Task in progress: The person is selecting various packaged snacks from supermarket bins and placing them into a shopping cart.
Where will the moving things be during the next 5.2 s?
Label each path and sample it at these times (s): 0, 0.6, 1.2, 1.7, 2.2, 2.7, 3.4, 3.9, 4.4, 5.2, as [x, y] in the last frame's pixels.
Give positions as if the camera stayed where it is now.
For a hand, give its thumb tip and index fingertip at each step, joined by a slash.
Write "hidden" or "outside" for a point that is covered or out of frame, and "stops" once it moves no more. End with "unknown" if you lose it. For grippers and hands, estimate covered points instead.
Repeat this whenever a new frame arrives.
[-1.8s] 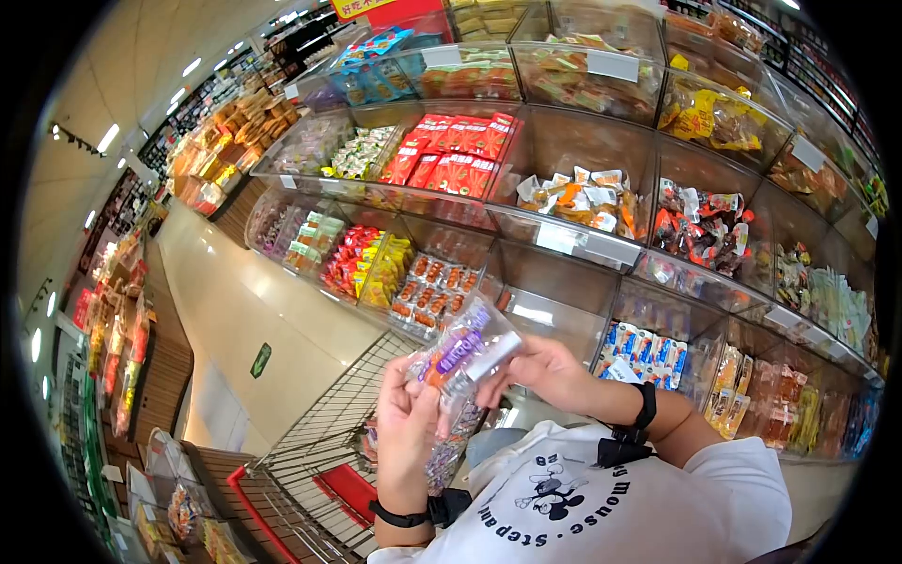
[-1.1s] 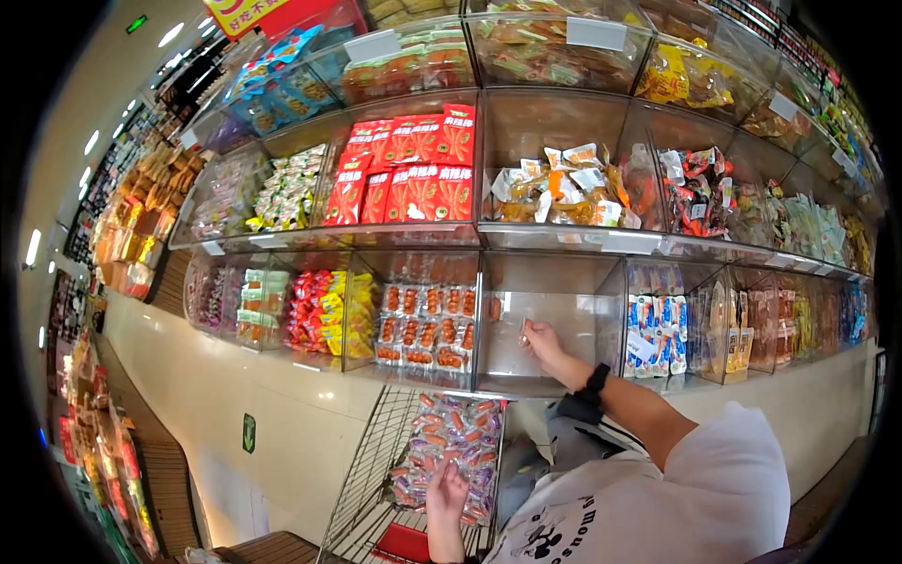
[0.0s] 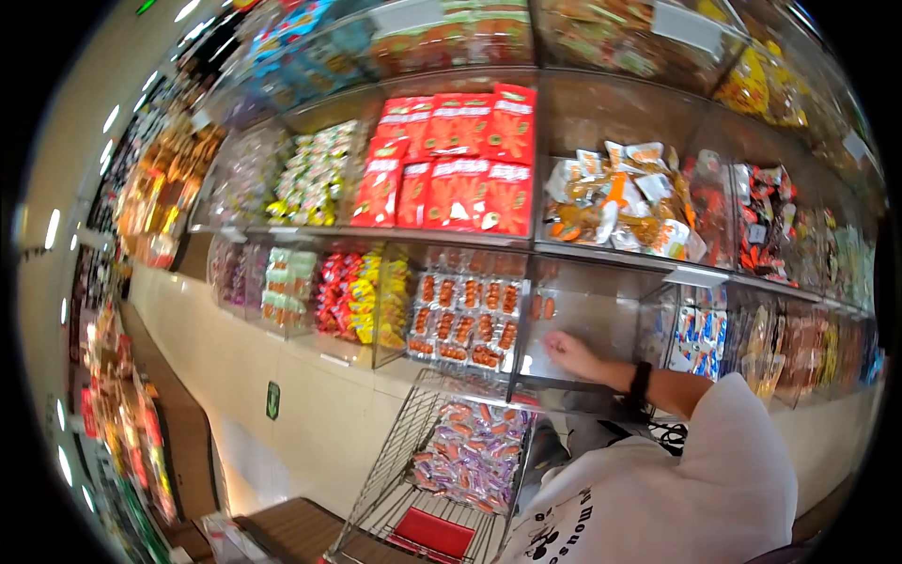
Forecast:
small sausage in clear and purple wrapper: hidden hidden hidden hidden hidden [477, 444] [406, 505] [451, 507] [600, 417] [626, 447]
left hand: [511, 532]/[508, 524] outside [444, 483]/[440, 480] [446, 482]/[444, 478] [434, 511]/[438, 505] [465, 544]/[468, 539] [401, 514]/[403, 512] [437, 523]/[424, 525] [559, 447]/[545, 419] [581, 469]/[584, 463]
right hand: [547, 350]/[545, 343] [490, 459]/[484, 453] outside outside [445, 477]/[443, 467] [472, 448]/[478, 441] [424, 494]/[410, 491] [484, 504]/[475, 491] [585, 451]/[576, 413] [630, 459]/[601, 436]

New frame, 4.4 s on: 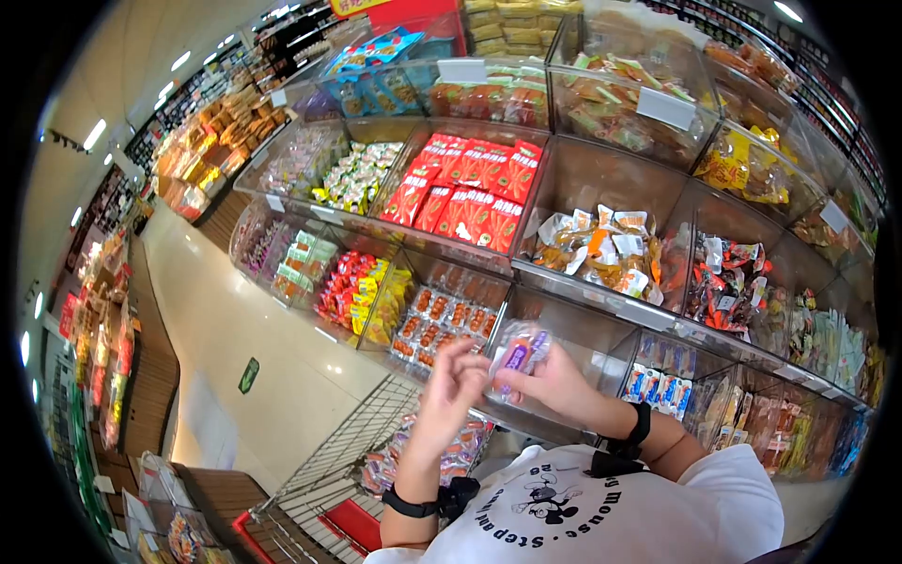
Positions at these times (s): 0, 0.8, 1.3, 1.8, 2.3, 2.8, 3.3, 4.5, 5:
small sausage in clear and purple wrapper: [519, 358] [531, 375] [533, 376] [514, 345] [542, 350] [534, 342] [536, 340] [544, 345] [535, 340]
left hand: [481, 370]/[476, 349] [490, 370]/[495, 376] [494, 378]/[499, 379] [508, 363]/[516, 366] [455, 438]/[455, 434] [434, 481]/[434, 476] [424, 485]/[427, 480] [433, 494]/[436, 489] [435, 489]/[437, 486]
right hand: [502, 381]/[502, 354] [535, 391]/[515, 368] [540, 399]/[521, 372] [532, 345]/[527, 329] [549, 355]/[546, 352] [535, 348]/[542, 343] [535, 342]/[546, 339] [540, 349]/[550, 351] [534, 341]/[539, 339]

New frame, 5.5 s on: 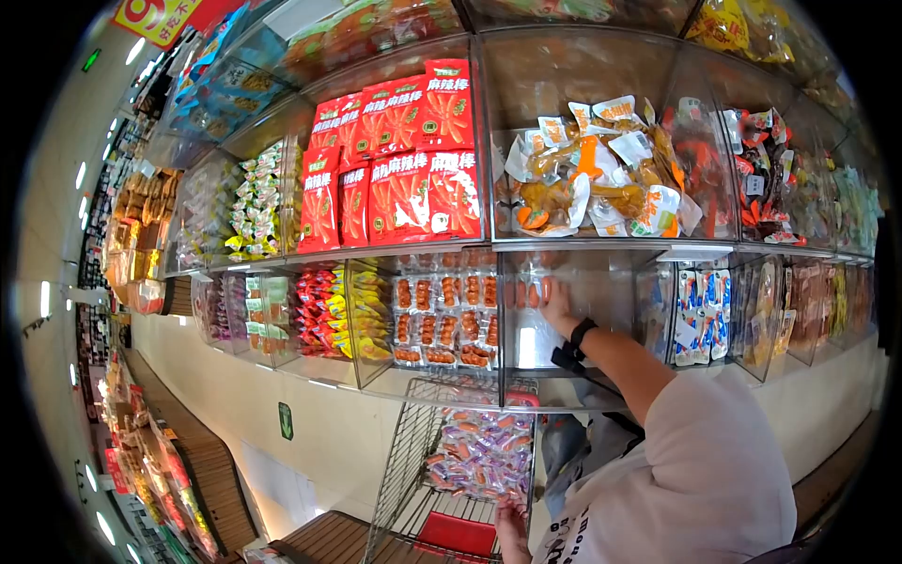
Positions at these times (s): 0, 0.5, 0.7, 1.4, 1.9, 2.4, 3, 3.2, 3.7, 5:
small sausage in clear and purple wrapper: hidden hidden hidden hidden hidden [455, 410] outside outside outside [565, 327]
left hand: [507, 504]/[508, 498] [506, 509]/[507, 503] [506, 512]/[507, 506] [487, 509]/[487, 502] [464, 508]/[467, 504] [468, 537]/[472, 532] outside outside outside [562, 337]/[558, 319]
right hand: [545, 299]/[548, 279] [540, 306]/[544, 279] [539, 305]/[536, 282] [551, 328]/[547, 315] [465, 446]/[465, 435] [451, 419]/[458, 413] outside outside outside [570, 321]/[569, 328]

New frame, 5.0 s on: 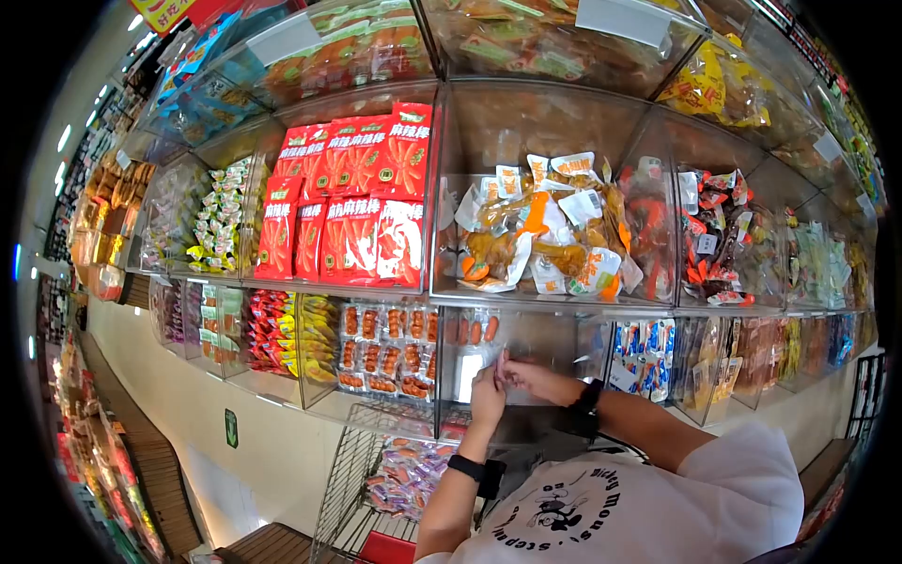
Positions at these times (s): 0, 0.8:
small sausage in clear and purple wrapper: [500, 369] [506, 329]
left hand: [497, 379]/[495, 362] [461, 479]/[461, 470]
right hand: [505, 365]/[505, 371] [501, 331]/[509, 332]

